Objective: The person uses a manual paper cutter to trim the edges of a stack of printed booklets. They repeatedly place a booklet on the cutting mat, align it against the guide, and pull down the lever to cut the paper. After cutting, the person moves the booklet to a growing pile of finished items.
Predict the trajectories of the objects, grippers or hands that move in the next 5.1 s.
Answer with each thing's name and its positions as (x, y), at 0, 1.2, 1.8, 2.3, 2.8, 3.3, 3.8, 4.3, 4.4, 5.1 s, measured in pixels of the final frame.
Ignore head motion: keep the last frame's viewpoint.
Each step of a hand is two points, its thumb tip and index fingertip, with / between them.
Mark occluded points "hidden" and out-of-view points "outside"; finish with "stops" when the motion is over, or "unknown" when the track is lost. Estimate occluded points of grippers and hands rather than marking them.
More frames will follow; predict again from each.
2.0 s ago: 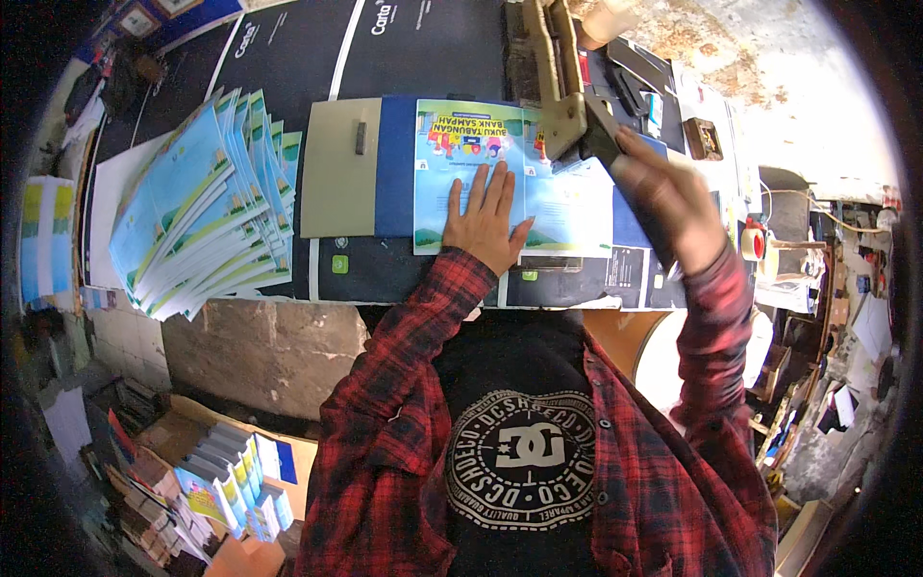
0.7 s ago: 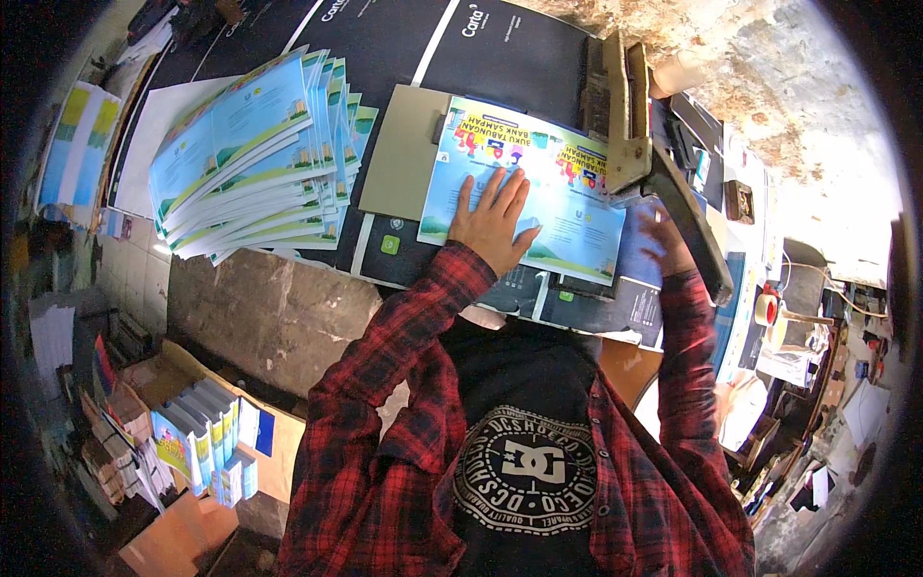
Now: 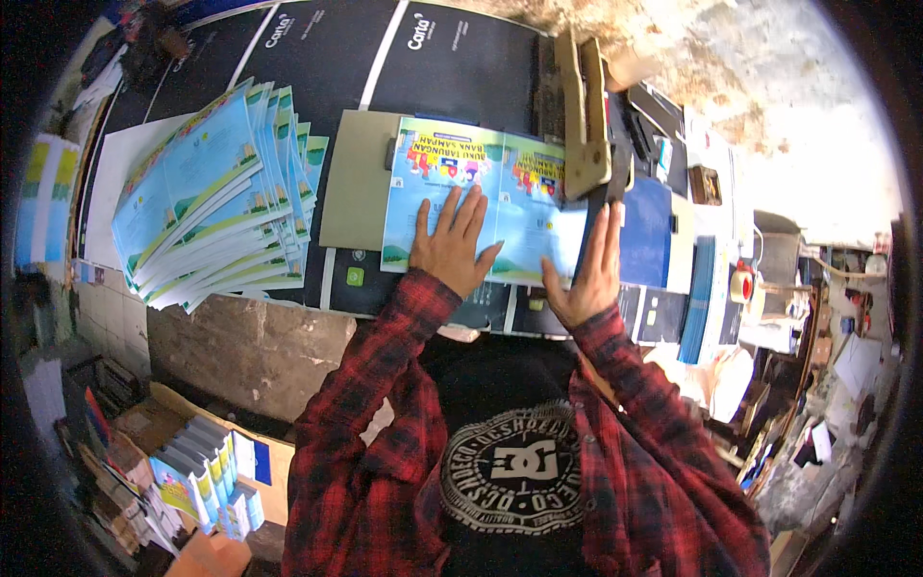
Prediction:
long dark metal lever handle: (604, 202) (649, 230) stops
light blue printed booklet: (493, 202) (365, 189) (166, 183) (179, 181) stops
light blue printed booklet: (714, 299) (714, 299) (714, 294) (703, 297) (707, 294) (677, 314) (603, 232) (619, 237) (622, 239) (624, 232)
left hand: (495, 239)/(480, 191) (270, 210)/(253, 188) (152, 293)/(143, 290) (53, 327)/(51, 301) (556, 459)/(591, 425) (597, 337)/(593, 305) (493, 206)/(492, 197) (499, 192)/(495, 197) (502, 192)/(498, 198) (512, 195)/(502, 197)
right hand: (556, 253)/(612, 201) (594, 292)/(604, 264) (702, 301)/(715, 304) (695, 297)/(710, 299) (700, 288)/(715, 298) (650, 300)/(658, 296) (584, 222)/(607, 197) (596, 221)/(621, 199) (602, 224)/(628, 201) (581, 212)/(613, 189)

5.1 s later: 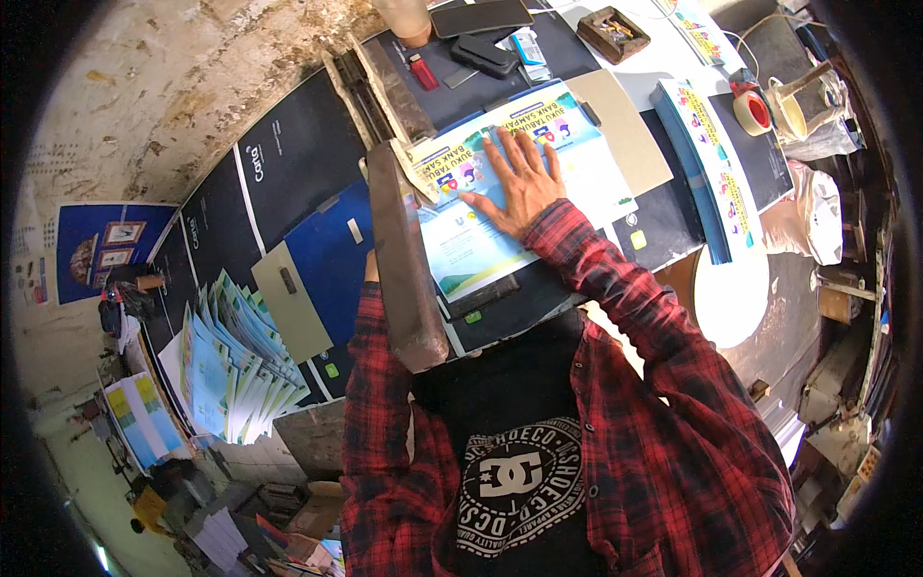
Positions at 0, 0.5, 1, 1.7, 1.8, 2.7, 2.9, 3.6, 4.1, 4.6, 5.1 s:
long dark metal lever handle: (404, 252) (404, 252) (404, 252) (405, 223) (390, 218) (548, 128) (548, 128) (396, 209) (430, 219) (421, 236) (421, 236)
light blue printed booklet: (512, 188) (489, 194) (445, 227) (441, 236) (440, 225) (462, 208) (460, 211) (393, 260) (412, 250) (417, 247) (397, 254)
left hand: (408, 224)/(414, 224) (428, 243)/(409, 226) (461, 248)/(424, 220) (465, 249)/(430, 220) (464, 247)/(431, 218) (431, 264)/(412, 230) (428, 265)/(409, 231) (429, 271)/(409, 237) (422, 267)/(400, 234) (356, 250)/(368, 246) (336, 268)/(342, 267)
right hand: (467, 196)/(492, 140) (458, 203)/(473, 145) (440, 135)/(418, 81) (428, 284)/(417, 211) (424, 286)/(409, 205) (564, 161)/(576, 113) (559, 165)/(566, 114) (420, 289)/(412, 207) (420, 159)/(421, 154) (518, 237)/(504, 173) (475, 245)/(463, 185)

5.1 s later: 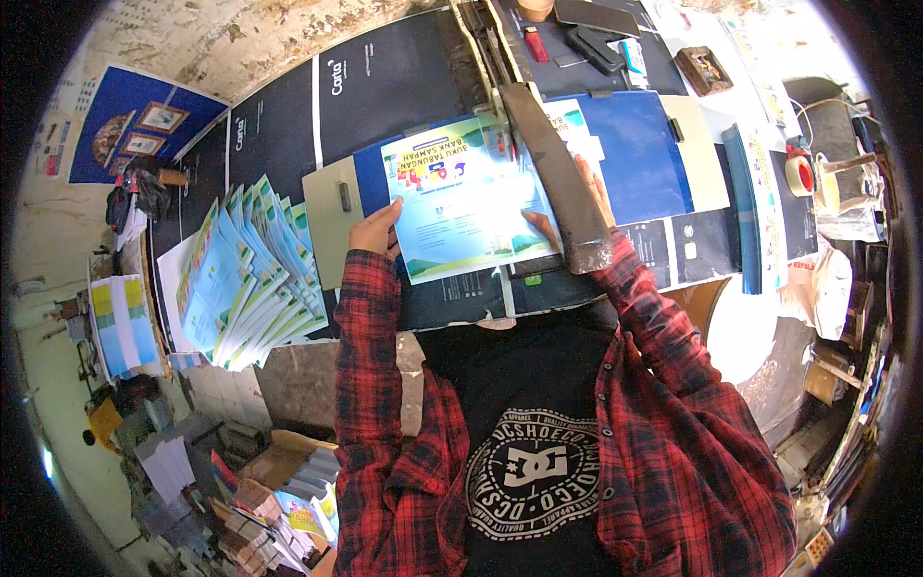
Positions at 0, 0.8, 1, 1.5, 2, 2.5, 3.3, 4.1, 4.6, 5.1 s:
long dark metal lever handle: (552, 173) (546, 154) (547, 150) (547, 149) (588, 148) (588, 148) (522, 154) (558, 172) stops
light blue printed booklet: (490, 192) (516, 182) (526, 177) (523, 175) (541, 167) (492, 177) (486, 184) (378, 229) (229, 266) (225, 275)
light blue printed booklet: hidden hidden hidden hidden hidden hidden hidden (759, 218) (765, 198) (756, 199)
left hand: (397, 200)/(400, 203) (512, 225)/(479, 186) stops
right hand: (544, 215)/(552, 155) (523, 142)/(499, 67) (511, 221)/(548, 127) (526, 208)/(544, 123) (622, 158)/(620, 148) (624, 118)/(612, 107) (506, 235)/(532, 147) (615, 221)/(623, 187) (758, 213)/(779, 212) (747, 220)/(779, 214)

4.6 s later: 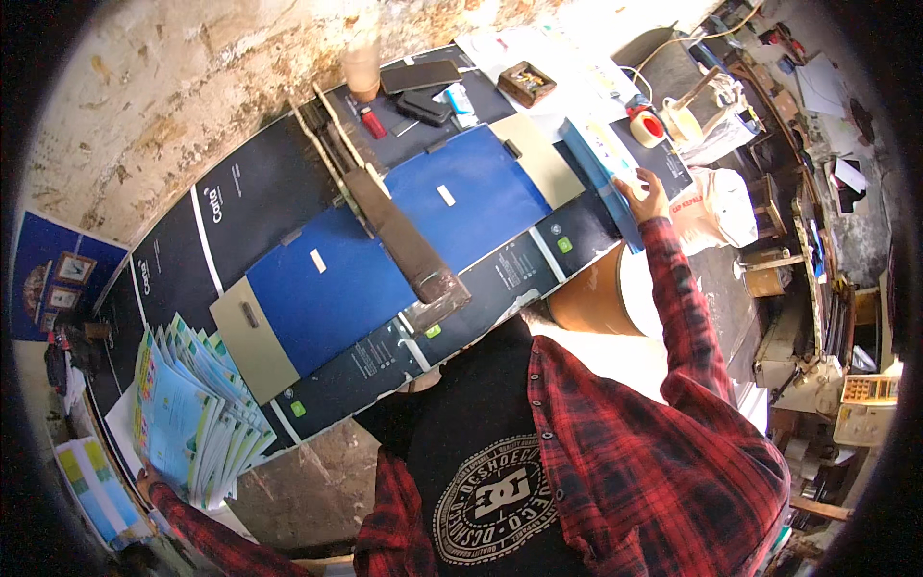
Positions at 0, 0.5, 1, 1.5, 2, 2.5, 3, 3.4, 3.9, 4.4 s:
light blue printed booklet: (611, 166) (607, 171) (602, 173) (597, 181) (547, 279) (518, 326) (492, 370) (515, 365) (460, 339) (444, 262)
loose printed cover sheet: hidden hidden hidden hidden hidden hidden (469, 332) (615, 173) stops
left hand: (136, 473)/(133, 476) (122, 529)/(113, 514) (441, 503)/(441, 447) (501, 377)/(503, 339) (489, 311)/(465, 277) (493, 374)/(487, 362) (464, 435)/(467, 427) (483, 443)/(482, 439) (396, 387)/(392, 381) (374, 339)/(363, 324)
right hand: (613, 181)/(633, 170) (608, 192)/(637, 171) (602, 205)/(632, 164) (601, 182)/(619, 181) (562, 268)/(559, 259) (573, 265)/(570, 257) (508, 333)/(508, 314) (627, 170)/(631, 160) (539, 318)/(535, 298) (508, 240)/(508, 200)

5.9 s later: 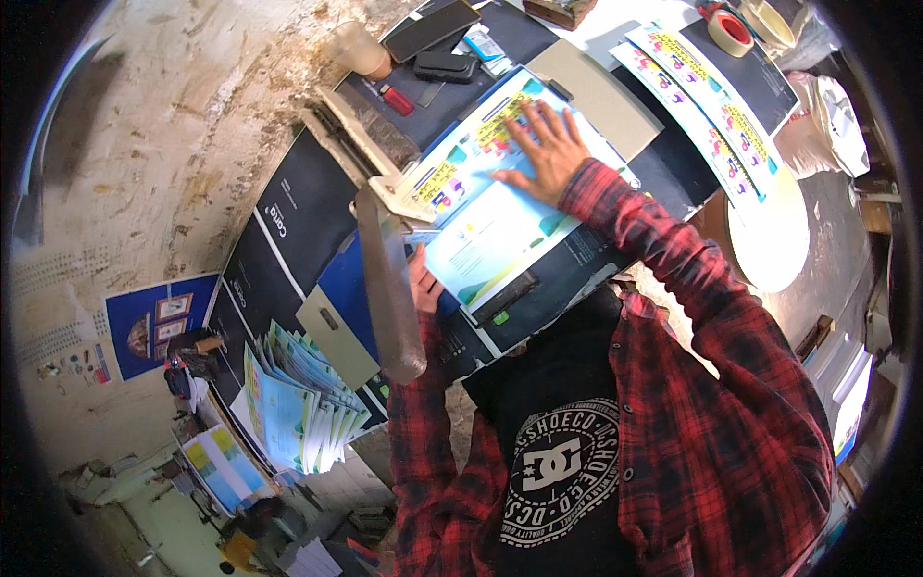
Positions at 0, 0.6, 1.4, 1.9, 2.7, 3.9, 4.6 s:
long dark metal lever handle: (387, 281) (387, 281) (387, 281) (359, 274) (401, 261) (359, 281) (387, 275)
light blue printed booklet: (498, 195) (499, 196) (502, 191) (491, 193) (494, 192) (462, 223) (462, 222)
left hand: (417, 246)/(428, 242) (418, 246)/(428, 243) (477, 262)/(438, 240) (480, 254)/(438, 233) (480, 252)/(444, 228) (449, 275)/(420, 254) (449, 275)/(417, 254)
right hand: (497, 176)/(511, 117) (474, 200)/(483, 137) (484, 194)/(472, 151) (363, 296)/(318, 214) (405, 265)/(378, 225) (366, 290)/(337, 227) (353, 236)/(376, 212)

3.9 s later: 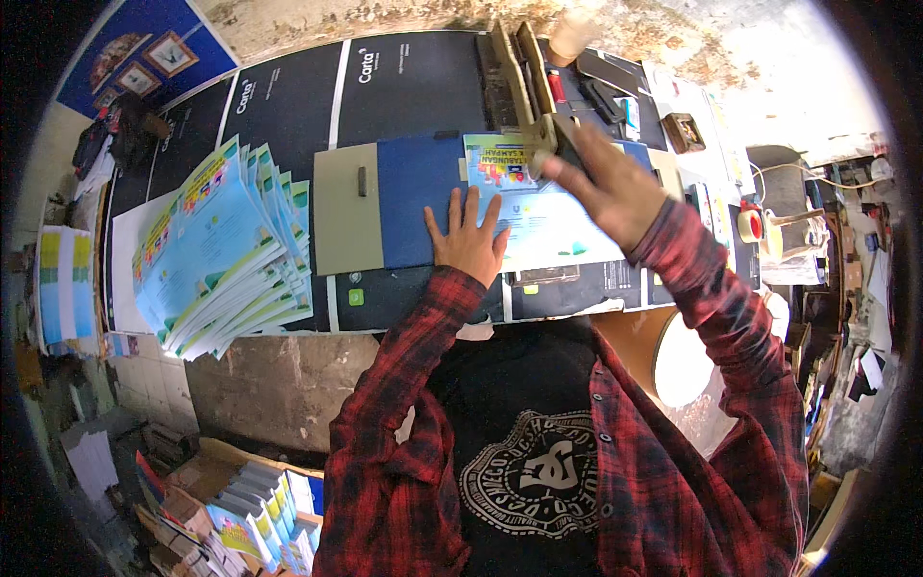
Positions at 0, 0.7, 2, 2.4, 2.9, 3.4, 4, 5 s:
long dark metal lever handle: (588, 170) (607, 187) (612, 193) (612, 193) (582, 173) (580, 175) (604, 187) (578, 177)
light blue printed booklet: (555, 202) (553, 202) (503, 203) (506, 206) (511, 205) (511, 206) (497, 205) (473, 206)
left hand: (504, 231)/(495, 196) (504, 232)/(492, 195) (393, 203)/(390, 204) (521, 242)/(501, 199) (527, 239)/(508, 196) (522, 241)/(503, 199) (511, 242)/(488, 199) (487, 243)/(465, 199)
right hand: (552, 180)/(559, 121) (607, 143)/(577, 141) (525, 247)/(548, 197) (553, 236)/(562, 196) (548, 210)/(593, 144) (553, 219)/(590, 154) (601, 198)/(601, 188) (527, 244)/(573, 180)

